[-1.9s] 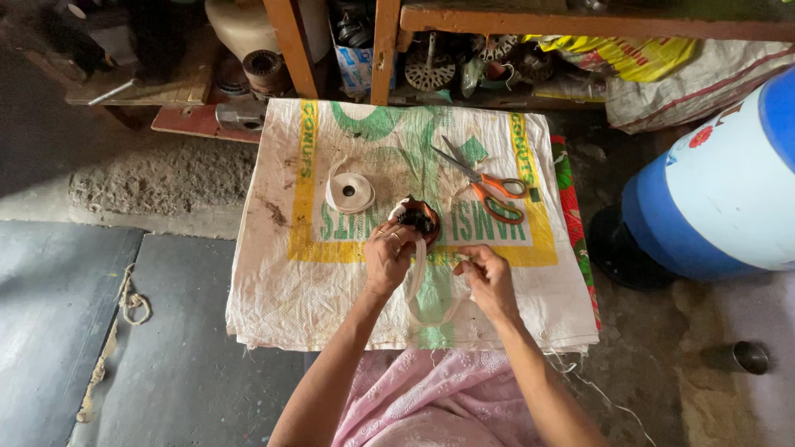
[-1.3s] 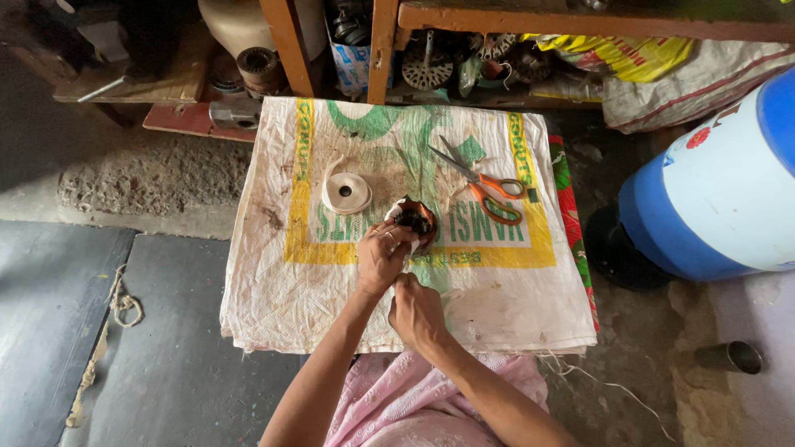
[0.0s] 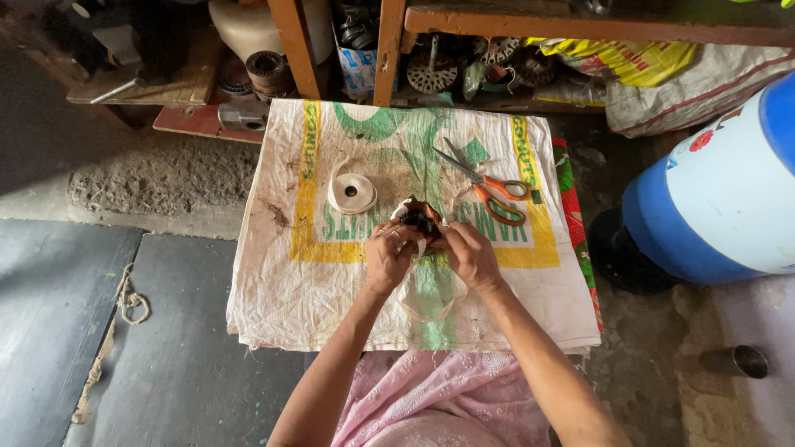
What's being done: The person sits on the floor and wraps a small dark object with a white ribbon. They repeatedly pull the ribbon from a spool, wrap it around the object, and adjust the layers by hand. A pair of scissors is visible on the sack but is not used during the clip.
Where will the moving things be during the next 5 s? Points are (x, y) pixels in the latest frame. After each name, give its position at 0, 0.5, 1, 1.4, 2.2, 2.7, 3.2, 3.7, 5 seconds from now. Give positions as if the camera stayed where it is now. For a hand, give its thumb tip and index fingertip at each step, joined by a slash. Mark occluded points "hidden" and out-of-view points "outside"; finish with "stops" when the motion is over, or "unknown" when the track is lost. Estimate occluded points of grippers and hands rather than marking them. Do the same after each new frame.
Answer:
strip of white ribbon: (414, 292) (415, 292) (411, 289) (409, 281) (412, 275) (417, 268) (429, 270) (429, 267) (435, 226)
right hand: (450, 240)/(443, 226) (440, 238)/(441, 222) (446, 278)/(438, 270) (442, 275)/(436, 270) (426, 269)/(422, 266) (418, 277)/(418, 268) (422, 223)/(413, 216) (431, 229)/(421, 233) (463, 230)/(468, 231)

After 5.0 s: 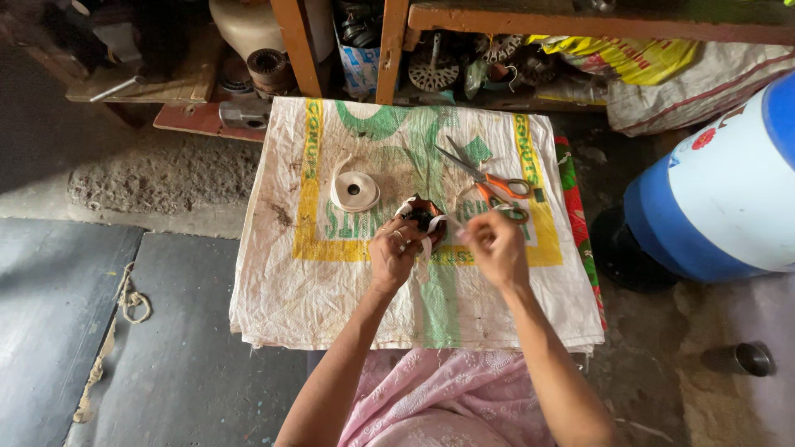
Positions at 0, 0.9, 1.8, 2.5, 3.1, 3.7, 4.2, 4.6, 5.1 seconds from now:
strip of white ribbon: (437, 225) (441, 249) (434, 245) (428, 239) (422, 200) (448, 178) (440, 180) (454, 180) (463, 184)
right hand: (465, 229)/(470, 230) (452, 266)/(453, 264) (459, 229)/(453, 221) (421, 195)/(428, 197) (419, 151)/(430, 157) (473, 125)/(476, 130) (449, 139)/(451, 135) (418, 215)/(447, 217) (427, 215)/(435, 210)

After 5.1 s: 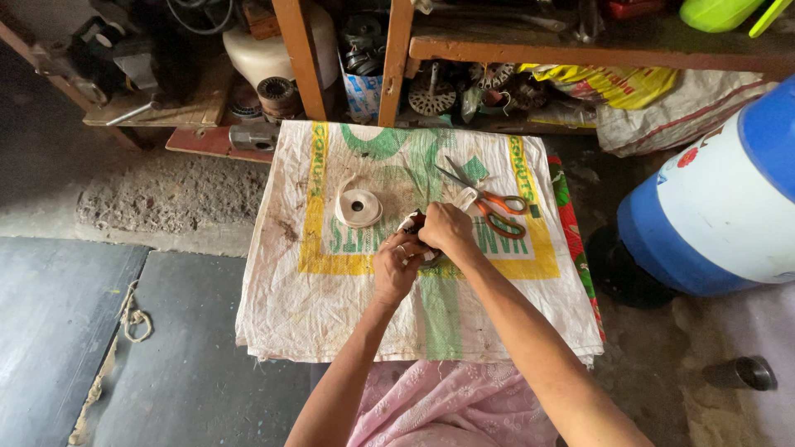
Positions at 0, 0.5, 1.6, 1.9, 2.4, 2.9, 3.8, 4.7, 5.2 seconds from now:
strip of white ribbon: (462, 201) (423, 227) (424, 226) (424, 225) (425, 224) (423, 221) (433, 225) stops
right hand: (428, 232)/(436, 227) (423, 233)/(432, 231) (417, 226)/(423, 223) (416, 226)/(422, 223) (416, 221)/(430, 226) (418, 217)/(431, 222) (433, 204)/(429, 223) stops

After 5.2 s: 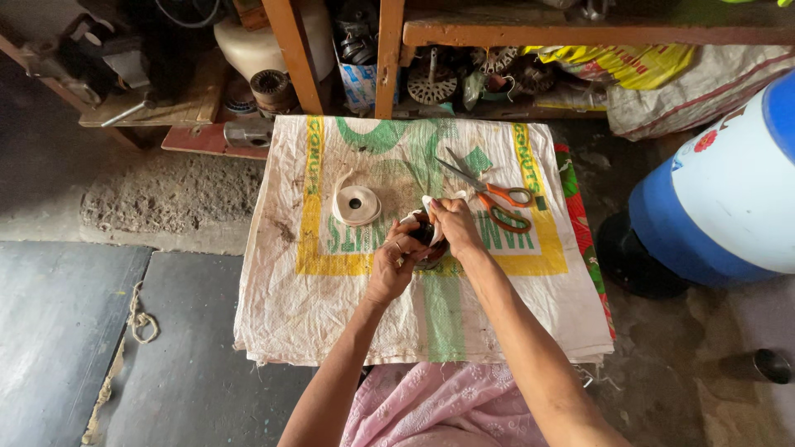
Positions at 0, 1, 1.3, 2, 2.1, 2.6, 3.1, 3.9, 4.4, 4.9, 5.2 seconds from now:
strip of white ribbon: (434, 221) (421, 224) (426, 222) (420, 220) (420, 220) (415, 219) (417, 220) (418, 218) (417, 220) (424, 204) (464, 182)
left hand: (423, 252)/(422, 250) (428, 245)/(423, 244) (429, 242)/(425, 239) (419, 233)/(421, 231) (419, 234)/(420, 231) (413, 230)/(412, 226) (417, 224)/(417, 223) (417, 224)/(416, 224) (417, 224)/(414, 224) (427, 171)/(430, 173) (467, 200)/(472, 192)
right hand: (432, 199)/(433, 219) (417, 218)/(418, 227) (424, 218)/(419, 226) (422, 242)/(423, 229) (421, 241)/(422, 228) (412, 251)/(414, 237) (417, 256)/(419, 244) (415, 249)/(412, 230) (411, 250)/(417, 242) (416, 243)/(415, 239) (425, 236)/(427, 225)

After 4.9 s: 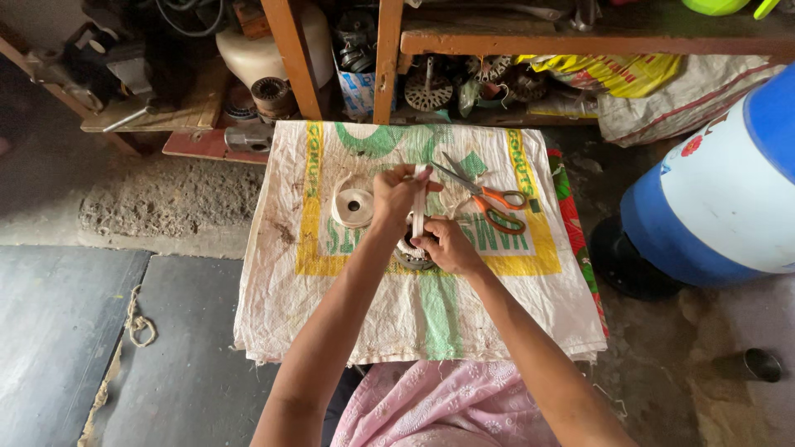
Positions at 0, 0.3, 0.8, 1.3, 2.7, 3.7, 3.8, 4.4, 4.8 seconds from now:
strip of white ribbon: (420, 205) (459, 182) (422, 223) (421, 219) (425, 221) (423, 223) (423, 222) (442, 229) (474, 257)
left hand: (423, 172)/(426, 174) (462, 200)/(467, 193) (420, 259)/(413, 234) (415, 263)/(417, 244) (424, 248)/(414, 235) (421, 244)/(417, 234) (423, 245)/(416, 233) (414, 242)/(411, 236) (413, 241)/(411, 234)
right hand: (412, 243)/(412, 239) (421, 236)/(423, 225) (416, 231)/(417, 236) (418, 226)/(424, 237) (420, 240)/(425, 242) (417, 237)/(419, 237) (417, 235)/(419, 235) (451, 243)/(451, 241) (535, 226)/(531, 230)

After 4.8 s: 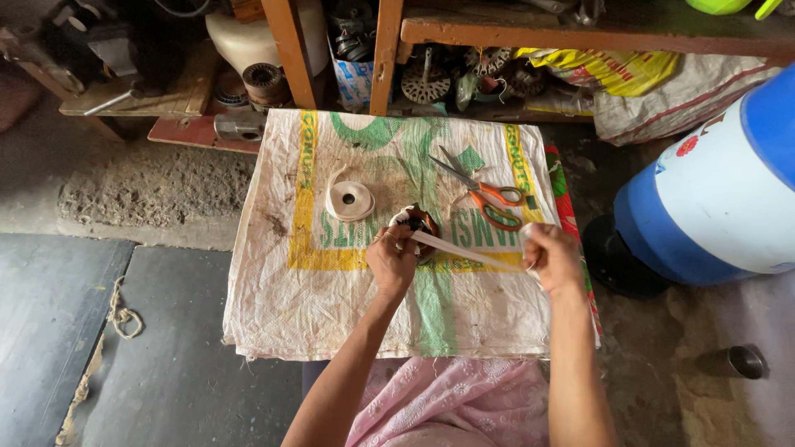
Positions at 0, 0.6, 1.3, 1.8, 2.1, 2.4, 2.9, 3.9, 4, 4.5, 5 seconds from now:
strip of white ribbon: (472, 255) (426, 250) (452, 258) (439, 237) (462, 225) (453, 247) (447, 238) (447, 237) (441, 238) (460, 262) (467, 254)
right hand: (533, 224)/(529, 228) (442, 263)/(443, 253) (469, 273)/(469, 270) (450, 243)/(457, 242) (479, 227)/(481, 224) (475, 252)/(488, 239) (458, 232)/(454, 218) (450, 232)/(455, 214) (440, 228)/(446, 213) (484, 256)/(481, 242) (503, 253)/(508, 243)

